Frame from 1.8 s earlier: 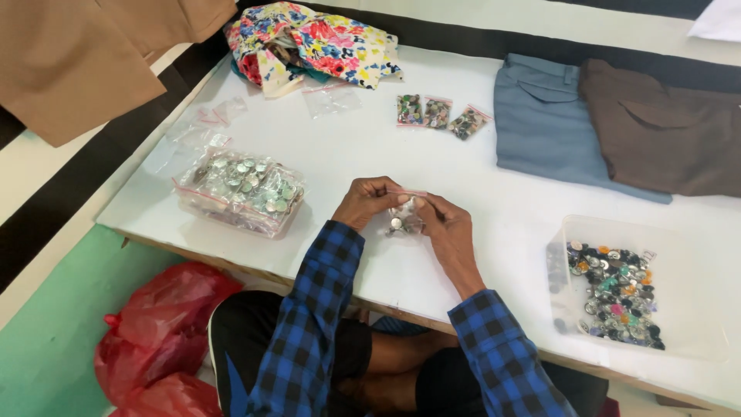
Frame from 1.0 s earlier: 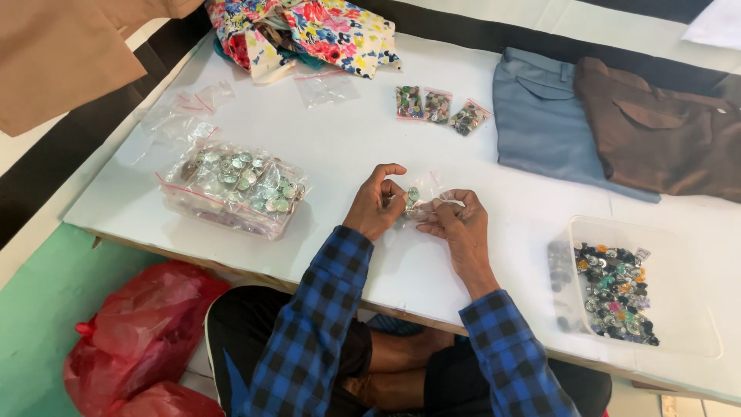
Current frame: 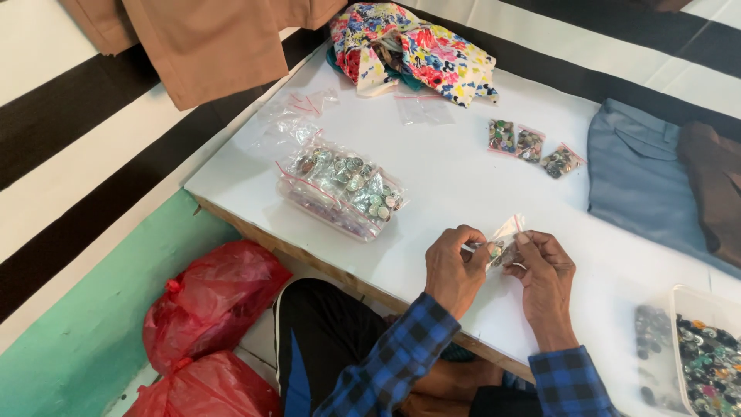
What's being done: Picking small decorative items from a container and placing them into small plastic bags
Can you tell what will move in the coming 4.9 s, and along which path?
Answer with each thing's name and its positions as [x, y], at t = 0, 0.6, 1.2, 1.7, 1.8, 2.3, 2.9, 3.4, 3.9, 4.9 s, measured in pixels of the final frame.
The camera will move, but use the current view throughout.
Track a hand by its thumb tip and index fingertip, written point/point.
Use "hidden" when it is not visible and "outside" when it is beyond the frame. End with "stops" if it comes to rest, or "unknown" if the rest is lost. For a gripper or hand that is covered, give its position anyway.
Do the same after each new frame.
small zip bag of silver buttons: [500, 247] [378, 199] [380, 193] [377, 191] [377, 191] [377, 191] hidden hidden hidden hidden
left hand: [488, 246]/[484, 246] [359, 195]/[352, 199] [370, 186]/[367, 179] [406, 202]/[402, 184] [467, 227]/[470, 212] [737, 353]/outside [707, 341]/[721, 342] [694, 340]/[737, 333] [688, 344]/[728, 338] [692, 316]/[736, 315]
right hand: [520, 235]/[519, 237] [392, 174]/[396, 175] [392, 170]/[394, 159] [468, 188]/[460, 179] [509, 214]/[501, 198] outside outside outside outside outside

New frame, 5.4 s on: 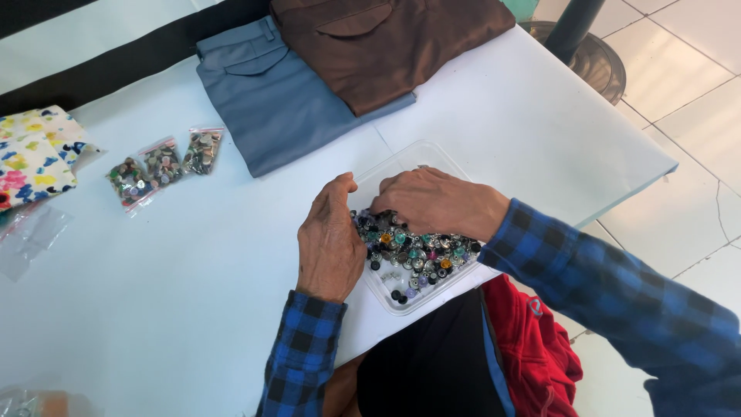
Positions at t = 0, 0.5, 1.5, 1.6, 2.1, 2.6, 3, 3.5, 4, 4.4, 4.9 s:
left hand: [341, 219]/[354, 190] [344, 222]/[352, 190] [357, 225]/[369, 197] [364, 224]/[378, 199] [376, 222]/[385, 204] [386, 225]/[387, 215] [381, 227]/[381, 224] [379, 231]/[385, 230] [376, 231]/[387, 224] [376, 228]/[385, 224] [380, 219]/[381, 218]
right hand: [404, 216]/[382, 216] [409, 227]/[393, 223] [432, 205]/[416, 210] [422, 219]/[403, 218] [415, 208]/[409, 212] [395, 226]/[393, 239] [414, 218]/[408, 212] [408, 253]/[407, 249] [399, 243]/[388, 242] [400, 242]/[384, 242] [389, 219]/[382, 214]

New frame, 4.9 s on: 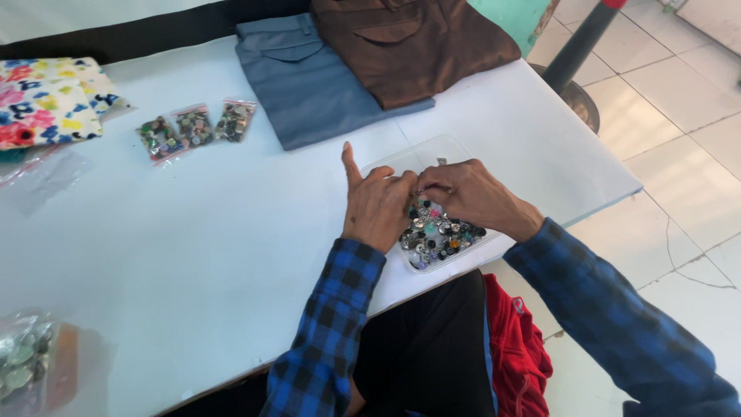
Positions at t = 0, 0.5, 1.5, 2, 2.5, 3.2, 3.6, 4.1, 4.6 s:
small silver button: hidden [287, 239] [273, 252] stops
small silver button: [417, 192] [315, 236] [284, 248] stops
left hand: [407, 197]/[409, 195] [287, 246]/[282, 239] [264, 266]/[269, 248] [264, 269]/[266, 243] [387, 235]/[393, 223] [415, 217]/[416, 207] [415, 213]/[426, 206] [415, 214]/[419, 206] [416, 211]/[416, 208]
right hand: [421, 193]/[415, 188] [294, 251]/[296, 241] [276, 265]/[264, 253] [275, 266]/[268, 246] [429, 219]/[419, 220] [435, 211]/[419, 208] [438, 209]/[428, 201] [433, 211]/[425, 214] [430, 211]/[418, 206]

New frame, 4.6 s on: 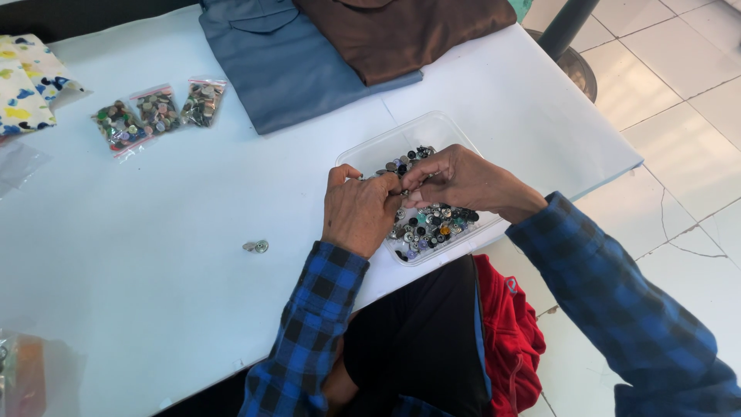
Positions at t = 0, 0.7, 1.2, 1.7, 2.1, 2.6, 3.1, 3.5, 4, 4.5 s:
small bunch of dark metal buttons: [402, 191] [381, 173] [261, 247] [256, 245] [256, 246] [255, 245] [253, 244] [248, 249] [257, 259] [257, 259]
left hand: [397, 199]/[397, 196] [371, 186]/[374, 182] [246, 259]/[244, 254] [237, 255]/[239, 257] [244, 259]/[242, 253] [244, 258]/[242, 255] [239, 257]/[239, 250] [241, 268]/[232, 249] [245, 267]/[226, 245] [339, 251]/[337, 241]
right hand: [410, 201]/[397, 196] [389, 175]/[370, 162] [255, 252]/[249, 245] [249, 260]/[243, 248] [251, 263]/[241, 251] [250, 258]/[240, 251] [255, 252]/[244, 248] [255, 253]/[238, 253] [256, 246]/[243, 245] [410, 215]/[393, 214]

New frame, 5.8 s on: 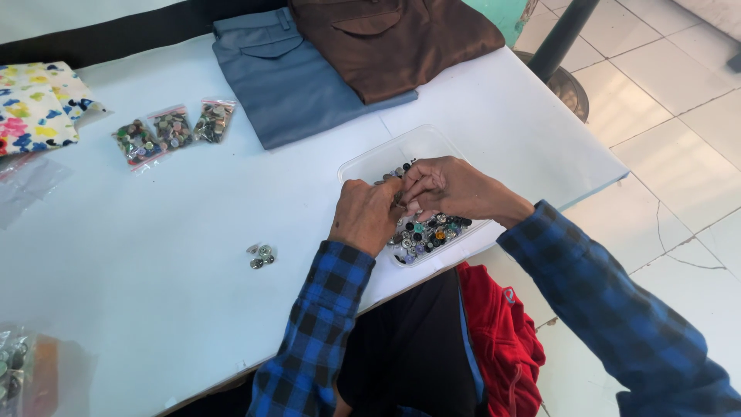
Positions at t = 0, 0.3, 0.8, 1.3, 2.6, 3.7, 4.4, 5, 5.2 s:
small bunch of silver metal buttons: hidden hidden hidden hidden hidden [394, 180] [242, 269] stops
left hand: [399, 210]/[401, 192] [400, 210]/[406, 207] [400, 207]/[409, 203] [398, 209]/[401, 209] [394, 195]/[392, 199] [389, 194]/[388, 191] [243, 277]/[244, 273] [248, 278]/[243, 274] [246, 276]/[236, 259]
right hand: [412, 205]/[400, 197] [455, 215]/[441, 222] [444, 190]/[423, 203] [424, 206]/[423, 211] [419, 214]/[420, 212] [405, 185]/[390, 175] [254, 275]/[242, 274] [254, 278]/[242, 253] [253, 278]/[236, 250]

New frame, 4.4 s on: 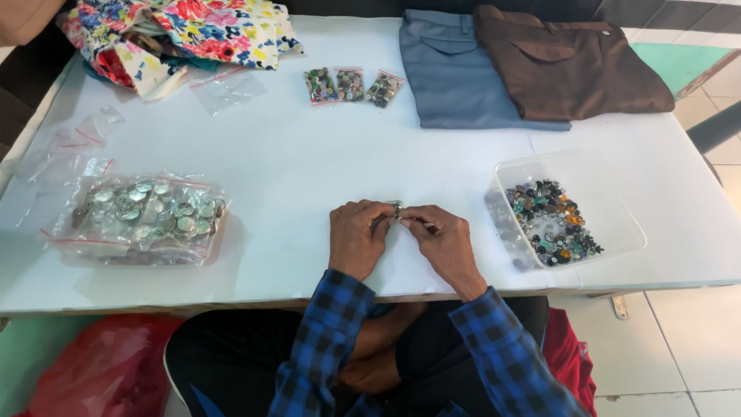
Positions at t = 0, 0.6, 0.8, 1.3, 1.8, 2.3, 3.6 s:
left hand: [391, 219]/[394, 216] [392, 222]/[390, 217] [390, 220]/[388, 203] [391, 222]/[386, 196] [392, 227]/[386, 197] [393, 229]/[394, 206] [393, 231]/[399, 209]
right hand: [407, 220]/[400, 215] [408, 222]/[406, 198] [405, 221]/[400, 194] [405, 222]/[401, 198] [407, 224]/[402, 201] [410, 223]/[402, 201] [418, 225]/[408, 199]

